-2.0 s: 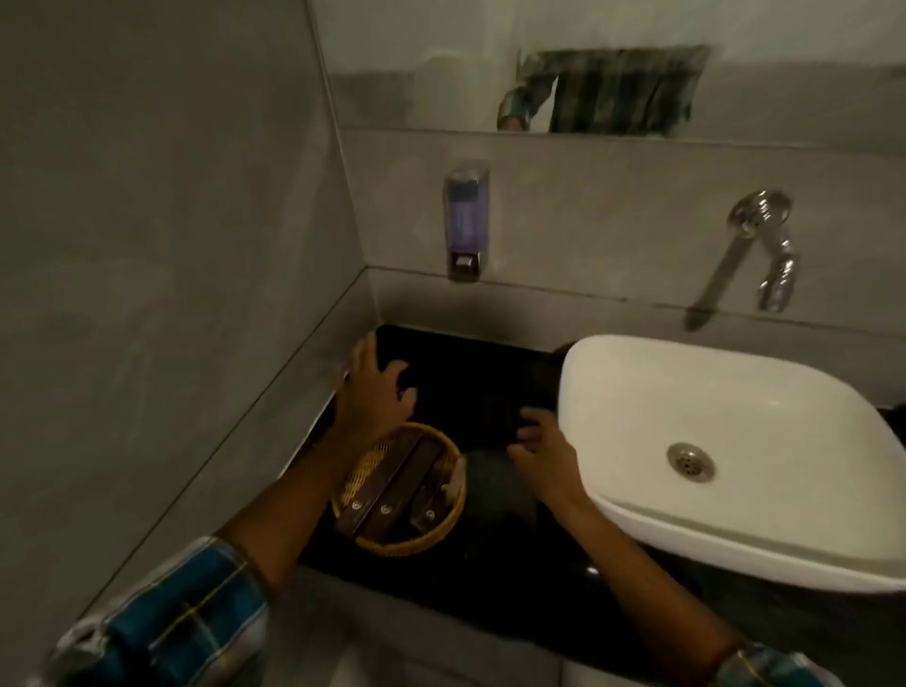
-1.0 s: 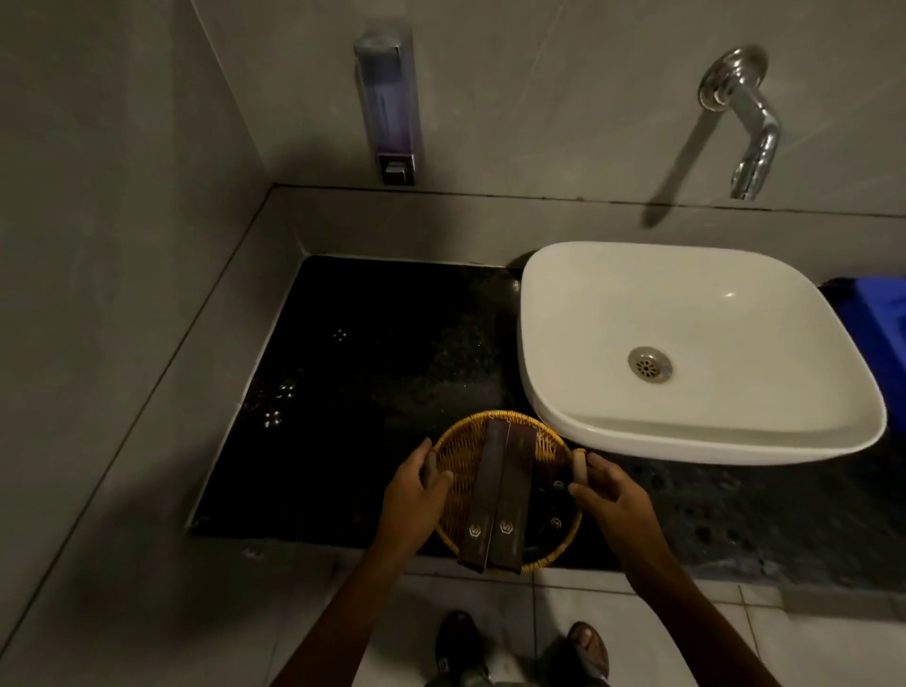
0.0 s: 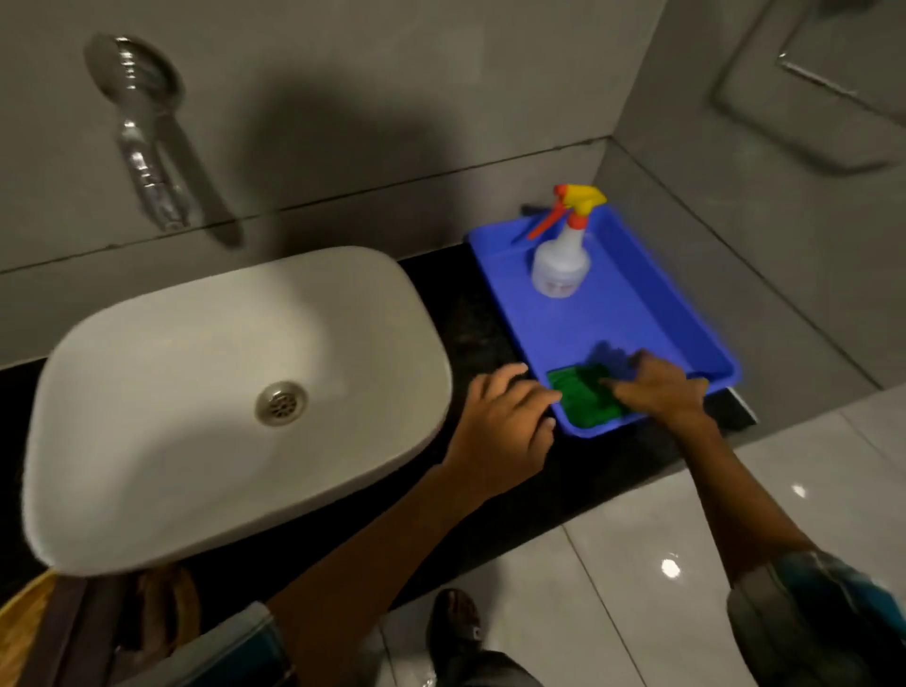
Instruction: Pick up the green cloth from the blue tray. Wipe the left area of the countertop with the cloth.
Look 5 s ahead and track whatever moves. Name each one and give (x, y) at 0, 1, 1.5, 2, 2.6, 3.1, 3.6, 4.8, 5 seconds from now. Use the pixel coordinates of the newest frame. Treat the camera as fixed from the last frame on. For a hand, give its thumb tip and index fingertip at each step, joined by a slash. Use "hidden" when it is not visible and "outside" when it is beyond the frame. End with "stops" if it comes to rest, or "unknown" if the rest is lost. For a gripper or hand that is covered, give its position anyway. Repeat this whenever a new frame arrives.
folded green cloth: (589, 394) outside outside outside outside outside outside outside outside
left hand: (548, 417)/(553, 395) (109, 545)/(103, 517) outside outside outside outside outside outside outside
right hand: (599, 381)/(632, 368) (172, 528)/(180, 470) outside outside outside outside outside outside outside

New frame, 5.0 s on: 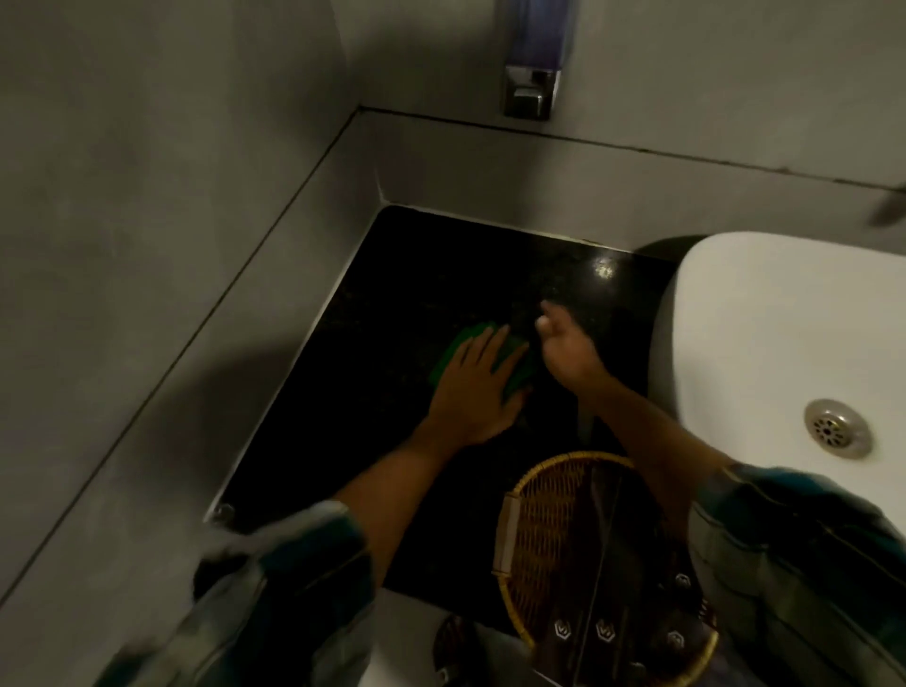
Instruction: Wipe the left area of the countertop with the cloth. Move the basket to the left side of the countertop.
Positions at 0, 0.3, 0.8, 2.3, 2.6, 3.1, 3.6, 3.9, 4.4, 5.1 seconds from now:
round wicker basket with knives: (609, 574) (609, 574) (609, 574) (609, 574) (609, 574) (609, 574) (609, 574) (609, 574) (624, 610) (446, 484)
folded green cloth: (481, 360) (473, 374) (560, 383) (528, 267) (475, 296) (467, 322) (539, 326) (489, 313) (495, 330) (495, 330)
left hand: (528, 393)/(518, 349) (385, 366)/(376, 326) (382, 371)/(377, 327) (386, 370)/(375, 325) (405, 354)/(397, 310) (387, 370)/(378, 327) (386, 370)/(375, 325) (385, 371)/(376, 328) (475, 499)/(479, 492) (359, 438)/(352, 417)
right hand: (545, 325)/(545, 307) (460, 367)/(459, 324) (510, 402)/(543, 353) (494, 264)/(501, 243) (457, 311)/(449, 287) (438, 327)/(445, 297) (514, 321)/(535, 297) (454, 308)/(487, 284) (773, 607)/(759, 610) (531, 515)/(539, 465)

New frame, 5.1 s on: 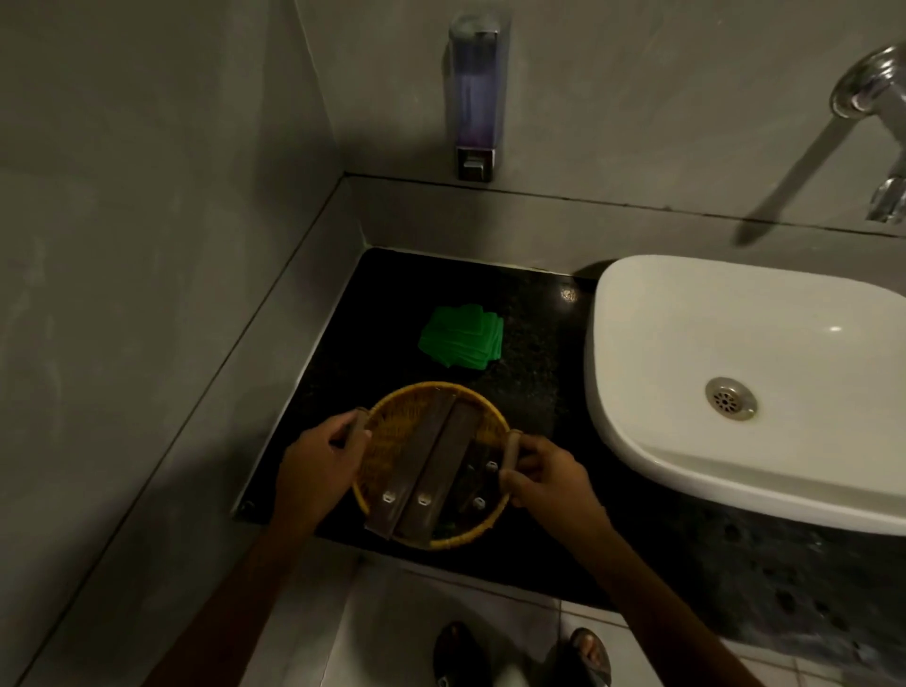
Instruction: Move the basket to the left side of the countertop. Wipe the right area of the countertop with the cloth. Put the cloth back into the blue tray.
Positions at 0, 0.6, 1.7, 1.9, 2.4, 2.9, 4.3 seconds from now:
round wicker basket with knives: (432, 465) (382, 442) (382, 442) (382, 442) (382, 442) (382, 442) hidden
folded green cloth: (462, 337) (458, 329) (577, 530) (573, 511) (503, 532) (645, 533) outside
left hand: (361, 425)/(354, 411) (418, 316)/(415, 306) (524, 536)/(513, 487) (472, 586)/(448, 522) (450, 595)/(434, 531) (461, 590)/(436, 531) outside
right hand: (497, 471)/(502, 436) (497, 331)/(510, 323) (581, 556)/(616, 508) (537, 529)/(567, 477) (457, 547)/(483, 498) (614, 536)/(643, 501) outside

